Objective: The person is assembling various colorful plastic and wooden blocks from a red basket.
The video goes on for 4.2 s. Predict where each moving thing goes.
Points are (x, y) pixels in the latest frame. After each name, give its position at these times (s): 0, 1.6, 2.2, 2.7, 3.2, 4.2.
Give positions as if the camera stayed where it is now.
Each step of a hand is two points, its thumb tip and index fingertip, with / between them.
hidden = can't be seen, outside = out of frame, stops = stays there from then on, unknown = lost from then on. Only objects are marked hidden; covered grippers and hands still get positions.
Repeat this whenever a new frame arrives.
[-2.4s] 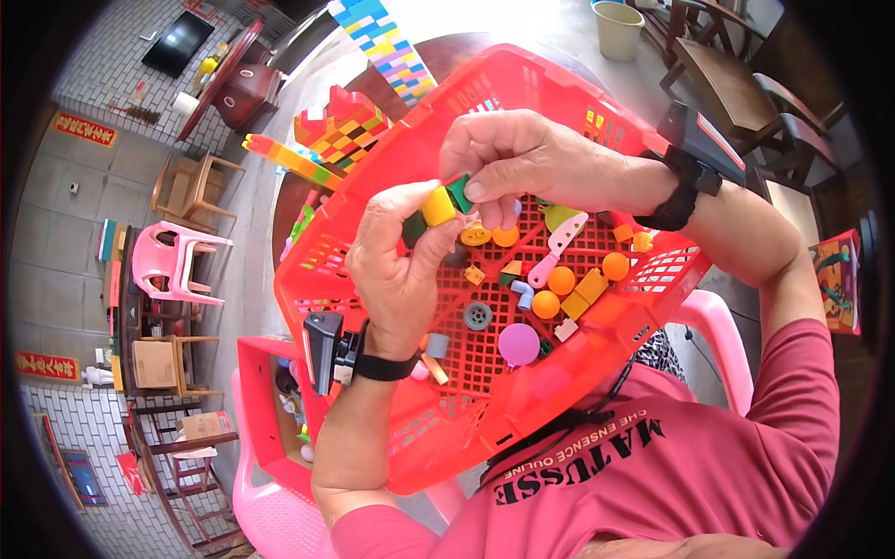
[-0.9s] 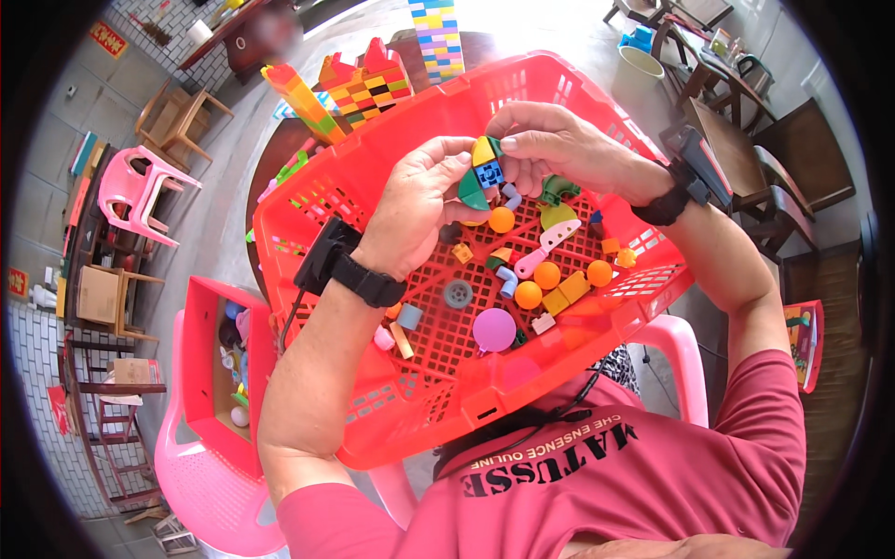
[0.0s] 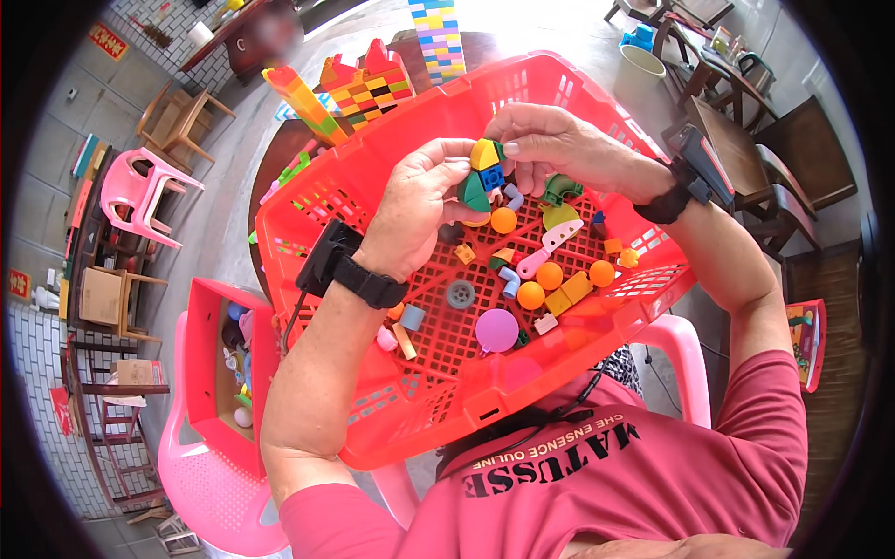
green, blue and yellow block assembly: (484, 175) (445, 162) (444, 154) (469, 179) (474, 175) (467, 170)
left hand: (462, 157)/(483, 147) (426, 142)/(444, 137) (422, 121)/(446, 121) (452, 140)/(473, 146) (459, 140)/(476, 142) (451, 140)/(465, 134)
right hand: (507, 146)/(488, 146) (587, 225)/(580, 210) (583, 209)/(564, 195) (515, 170)/(494, 137) (512, 164)/(496, 132) (509, 152)/(497, 136)

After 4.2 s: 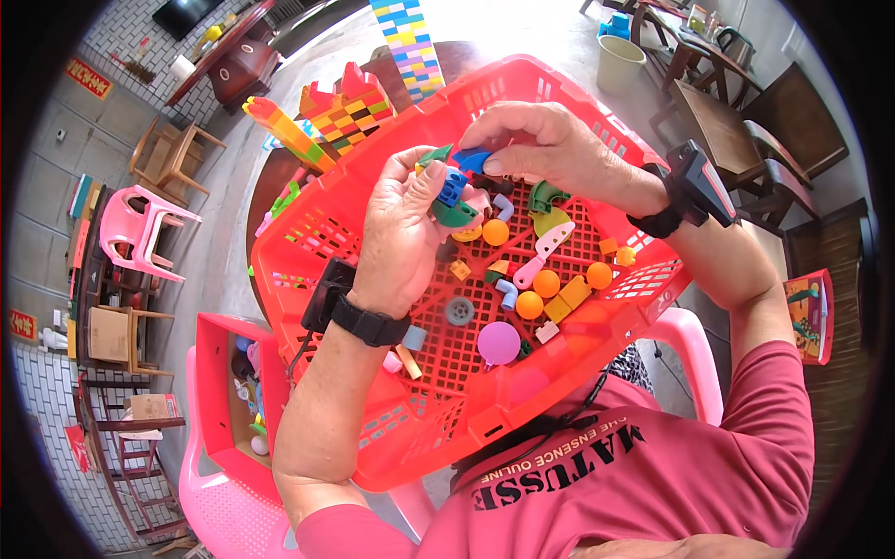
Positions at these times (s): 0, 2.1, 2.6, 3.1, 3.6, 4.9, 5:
green, blue and yellow block assembly: (450, 190) (437, 191) (450, 194) (468, 195) (473, 204) (502, 225) (503, 225)
blue curved block: (471, 161) (451, 166) (472, 152) (471, 158) (481, 166) (518, 201) (519, 201)
left hand: (431, 162)/(445, 154) (417, 157)/(440, 155) (427, 161)/(442, 162) (443, 169)/(452, 162) (454, 175)/(463, 170) (506, 226)/(490, 194) (506, 225)/(490, 194)
right hand: (490, 168)/(476, 152) (500, 157)/(470, 131) (490, 166)/(484, 148) (488, 170)/(484, 151) (496, 178)/(492, 153) (525, 219)/(516, 181) (526, 221)/(515, 180)

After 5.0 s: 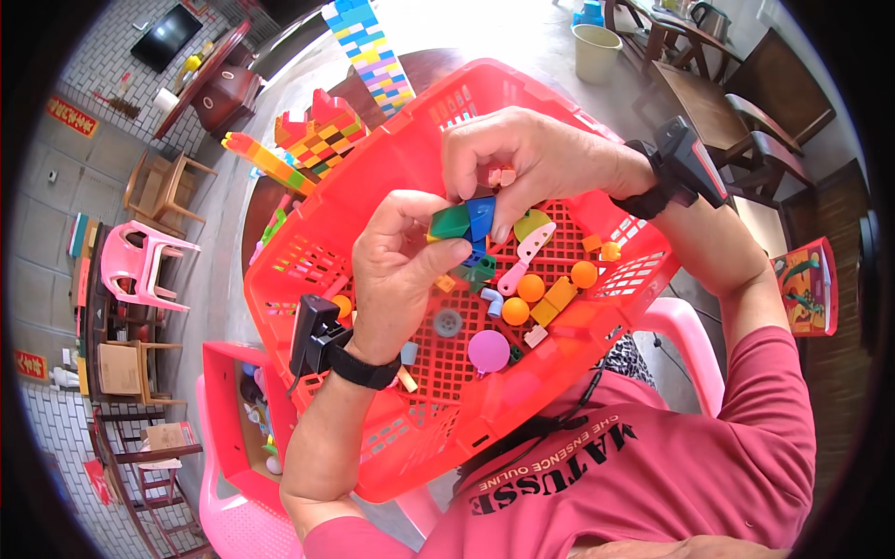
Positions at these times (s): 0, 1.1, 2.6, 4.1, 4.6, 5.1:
green, blue and yellow block assembly: (466, 243) (451, 215) (434, 245) (427, 257) (426, 229) (412, 218)
blue curved block: (481, 217) (476, 187) hidden hidden (528, 246) (528, 246)
purple round toy piece: (488, 351) (488, 351) (488, 351) (468, 322) stops
left hand: (469, 243)/(449, 214) (401, 185)/(421, 178) (428, 253)/(422, 240) (431, 246)/(420, 239) (427, 214)/(427, 203) (401, 194)/(408, 197)
right hand: (490, 236)/(475, 196) (446, 184)/(457, 182) (499, 290)/(478, 287) (505, 325)/(486, 334) (527, 359)/(516, 359) (528, 357)/(516, 361)

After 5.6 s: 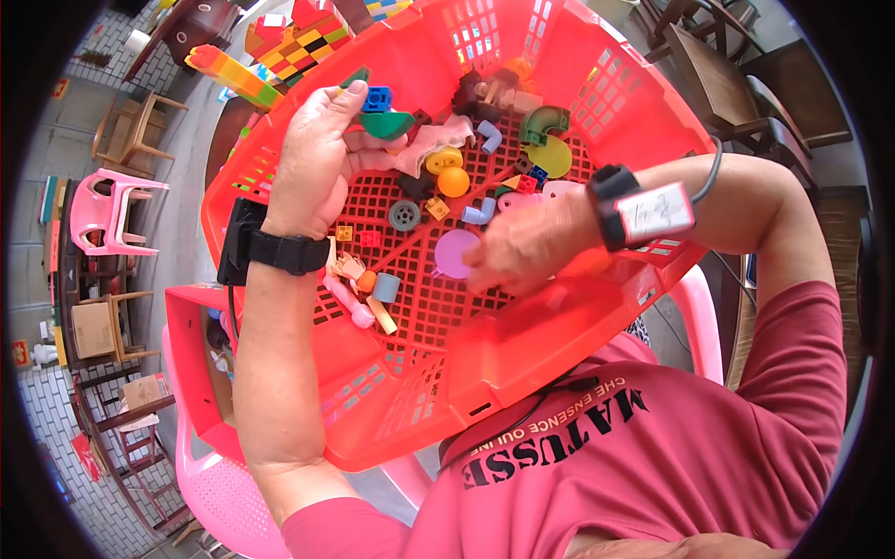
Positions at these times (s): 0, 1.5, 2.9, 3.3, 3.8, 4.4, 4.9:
green, blue and yellow block assembly: (376, 105) (411, 125) (415, 117) (415, 122) (409, 135) (416, 133) (345, 166)
left hand: (356, 80)/(374, 96) (419, 134)/(420, 98) (402, 83)/(433, 115) (400, 88)/(429, 107) (404, 85)/(433, 124) (404, 84)/(435, 127) (348, 132)/(339, 154)
right hand: (509, 279)/(496, 278) (436, 58)/(441, 85) (427, 80)/(474, 121) (437, 98)/(456, 124) (426, 106)/(458, 137) (430, 110)/(460, 130) (440, 137)/(458, 138)

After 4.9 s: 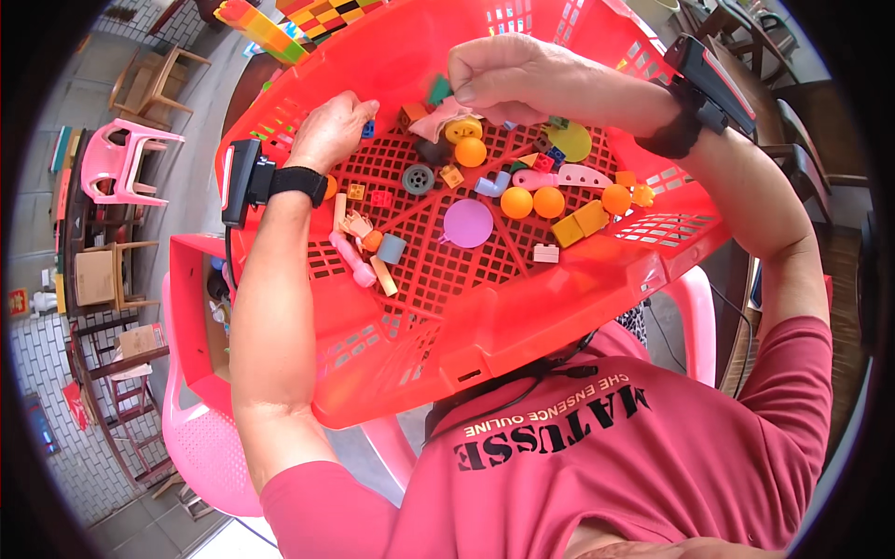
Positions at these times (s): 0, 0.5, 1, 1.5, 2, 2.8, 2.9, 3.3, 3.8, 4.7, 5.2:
green, blue and yellow block assembly: (366, 127) (406, 90) (448, 91) (495, 95) (495, 95) hidden hidden hidden hidden hidden hidden
green wedge block: hidden hidden hidden (500, 51) (482, 46) (473, 67) (473, 70) (470, 70) (471, 61) (473, 59) (467, 64)
small red block: (380, 198) (380, 198) (380, 198) (393, 169) (412, 57) (444, 59) (441, 57) (440, 57) (446, 69) (451, 24) (454, 30)
left hand: (374, 93)/(362, 115) (408, 55)/(418, 86) (399, 141)/(370, 148) (389, 173)/(386, 159) (403, 68)/(418, 51) (461, 85)/(445, 49) (464, 86)/(444, 55) (454, 89)/(442, 45) (457, 95)/(451, 55) (463, 89)/(431, 11) (457, 80)/(425, 23)
right hand: (467, 103)/(485, 108) (449, 93)/(470, 99) (490, 111)/(505, 94) (504, 76)/(482, 64) (477, 41)/(474, 43) (479, 56)/(469, 56) (477, 59)/(469, 59) (478, 63)/(478, 61) (482, 63)/(479, 60) (484, 79)/(493, 27) (492, 77)/(468, 33)

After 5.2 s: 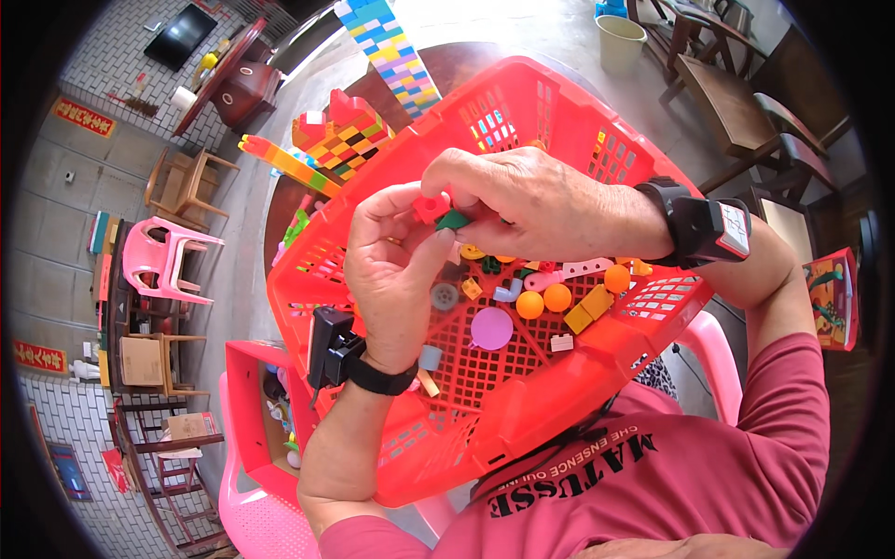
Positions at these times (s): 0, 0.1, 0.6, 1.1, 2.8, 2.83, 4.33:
green wedge block: (452, 221) (451, 218) (453, 224) (450, 196) (455, 198) (456, 199) (468, 228)
small red block: (432, 207) (429, 206) (432, 214) (426, 191) (432, 207) (432, 206) (437, 227)
left hand: (448, 232)/(414, 186) (446, 229)/(411, 187) (445, 228)/(414, 197) (435, 215)/(409, 177) (438, 213)/(435, 192) (438, 213)/(435, 193) (453, 236)/(439, 208)
right hand: (473, 225)/(446, 195) (472, 227)/(446, 195) (453, 242)/(438, 190) (462, 196)/(431, 175) (464, 209)/(472, 185) (463, 209)/(472, 185) (454, 206)/(486, 252)

